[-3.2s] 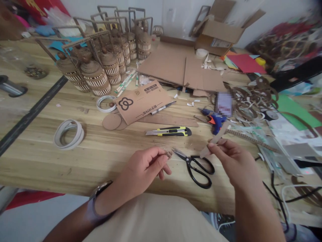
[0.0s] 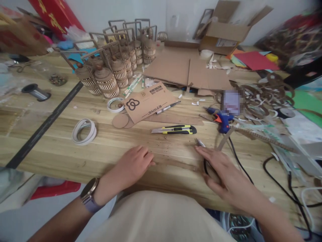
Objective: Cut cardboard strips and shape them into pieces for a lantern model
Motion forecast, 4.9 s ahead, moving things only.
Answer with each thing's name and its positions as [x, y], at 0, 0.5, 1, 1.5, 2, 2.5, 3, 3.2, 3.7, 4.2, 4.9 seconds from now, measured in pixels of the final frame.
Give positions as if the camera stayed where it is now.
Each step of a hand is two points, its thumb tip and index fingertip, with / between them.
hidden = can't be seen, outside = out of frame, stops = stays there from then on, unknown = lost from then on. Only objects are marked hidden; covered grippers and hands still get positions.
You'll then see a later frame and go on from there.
black-handled scissors: [204, 153] [204, 153] [204, 153] [204, 153] [209, 162] [193, 147] [192, 164] [190, 166] [188, 166] [189, 168] [188, 169]
long corrugated cardboard strip: [175, 163] [166, 160] [166, 157] [169, 150] [157, 132] [165, 142] [156, 135] [163, 137] stops
left hand: [152, 159]/[148, 164] [138, 155]/[138, 159] [145, 146]/[146, 142] [165, 145]/[167, 139] [156, 133]/[160, 129] [160, 135]/[161, 136] [168, 140]/[166, 143] [172, 142]/[171, 148] [172, 141]/[171, 147] [173, 142]/[170, 149] [174, 145]/[170, 152]
right hand: [201, 169]/[192, 151] [186, 167]/[181, 166] [182, 163]/[181, 167] [180, 157]/[177, 157] [212, 168]/[209, 156] [179, 148]/[184, 141] [181, 173]/[181, 154] [181, 176]/[177, 160] [177, 174]/[176, 167] [177, 177]/[178, 173] [177, 175]/[176, 174]

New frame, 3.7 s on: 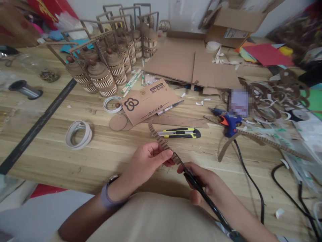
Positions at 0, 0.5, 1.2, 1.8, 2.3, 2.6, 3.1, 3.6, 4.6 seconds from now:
black-handled scissors: [194, 183] [194, 184] [192, 183] [194, 185] [196, 188] [196, 189] [197, 190] [194, 186] [193, 187]
long corrugated cardboard strip: [164, 145] [165, 144] [166, 146] [171, 147] [172, 151] [173, 151] [175, 154] [173, 152] [170, 149]
left hand: [174, 151]/[173, 157] [176, 152]/[172, 160] [176, 156]/[172, 163] [177, 154]/[174, 161] [176, 150]/[173, 159] [177, 152]/[174, 161] [180, 157]/[175, 166] [175, 146]/[169, 155] [178, 152]/[172, 161]
right hand: [180, 187]/[178, 178] [179, 190]/[180, 184] [179, 187]/[178, 184] [178, 186]/[179, 182] [175, 190]/[182, 186] [176, 189]/[178, 180] [173, 186]/[174, 176] [171, 189]/[181, 183] [171, 185]/[184, 188]

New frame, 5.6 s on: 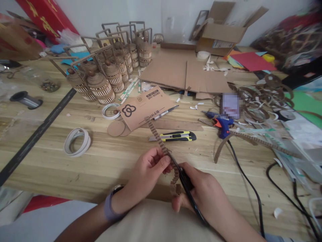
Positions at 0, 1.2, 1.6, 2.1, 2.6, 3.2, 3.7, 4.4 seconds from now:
black-handled scissors: [185, 182] [187, 185] [187, 185] [186, 183] [186, 184] [187, 182] [211, 162] [222, 161]
long corrugated cardboard strip: [165, 149] [167, 149] [166, 150] [167, 149] [166, 151] [169, 154] [148, 149] [149, 185]
thin curled cardboard sliver: hidden hidden hidden hidden [153, 193] [149, 198] [208, 157] [208, 157]
left hand: [172, 155]/[169, 161] [171, 151]/[167, 160] [174, 154]/[169, 162] [175, 155]/[169, 160] [172, 152]/[167, 160] [179, 158]/[172, 163] [153, 152]/[153, 153] [135, 180]/[137, 185]
right hand: [172, 186]/[176, 180] [170, 183]/[178, 186] [166, 185]/[178, 184] [167, 185]/[177, 182] [165, 185]/[177, 183] [165, 186]/[177, 180] [209, 166]/[210, 154] [158, 180]/[150, 183]

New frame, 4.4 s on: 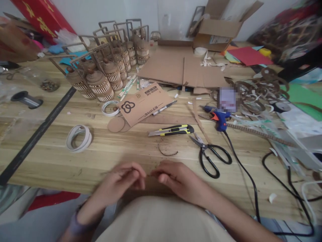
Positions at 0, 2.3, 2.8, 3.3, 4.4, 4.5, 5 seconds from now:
long corrugated cardboard strip: [149, 175] [160, 153] [160, 153] [165, 151] [146, 153] stops
thin white tape roll: [111, 107] [111, 107] [111, 107] [111, 107] [109, 106] [107, 105] [156, 128]
left hand: [135, 169]/[138, 175] [142, 158]/[134, 160] [141, 158]/[139, 158] [146, 152]/[151, 152] [108, 112]/[112, 114] [105, 111]/[110, 112] [150, 133]/[149, 140]

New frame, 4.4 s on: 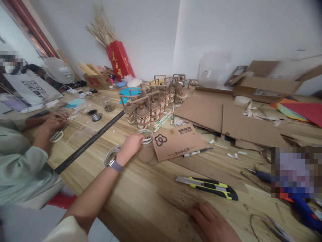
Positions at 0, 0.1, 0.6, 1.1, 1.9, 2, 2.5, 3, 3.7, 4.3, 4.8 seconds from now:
thin white tape roll: [145, 135] [144, 134] [193, 183] [215, 206] outside outside [196, 235] [185, 224] stops
left hand: [142, 140]/[144, 142] [140, 139]/[143, 140] [185, 186]/[180, 191] [194, 204]/[191, 210] [164, 196]/[170, 196] [162, 195]/[168, 198] [157, 194]/[164, 187] [156, 195]/[165, 189] [158, 197]/[162, 199] [160, 198]/[160, 202] [157, 194]/[158, 206]
right hand: [194, 218]/[187, 217] [194, 216]/[188, 216] [193, 215]/[190, 196] [202, 224]/[195, 202] [243, 239]/[241, 240] [229, 235]/outside [176, 202]/[180, 213] [169, 199]/[171, 208] [168, 199]/[171, 210] [167, 199]/[170, 210] [171, 199]/[171, 212]

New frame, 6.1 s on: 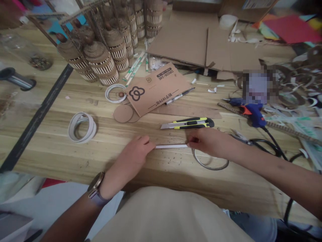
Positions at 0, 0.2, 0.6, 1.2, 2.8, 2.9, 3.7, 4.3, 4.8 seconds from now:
long corrugated cardboard strip: [171, 145] [171, 145] [171, 145] [171, 145] [171, 145] [171, 145] [148, 154] [147, 160] [148, 154]
thin white tape roll: [210, 156] [210, 156] [210, 156] [209, 154] [228, 163] [229, 164] [204, 157] [227, 165] [226, 162]
left hand: [142, 147]/[151, 153] [142, 148]/[152, 153] [142, 148]/[155, 150] [171, 153]/[171, 154] [176, 157]/[178, 156] [177, 157]/[178, 155] unknown
right hand: [189, 143]/[193, 149] [190, 143]/[193, 148] [190, 143]/[193, 149] [191, 143]/[190, 147] [207, 149]/[206, 153] [208, 149]/[207, 153] [203, 150]/[198, 153] [219, 162]/[215, 158] [221, 165]/[215, 167]

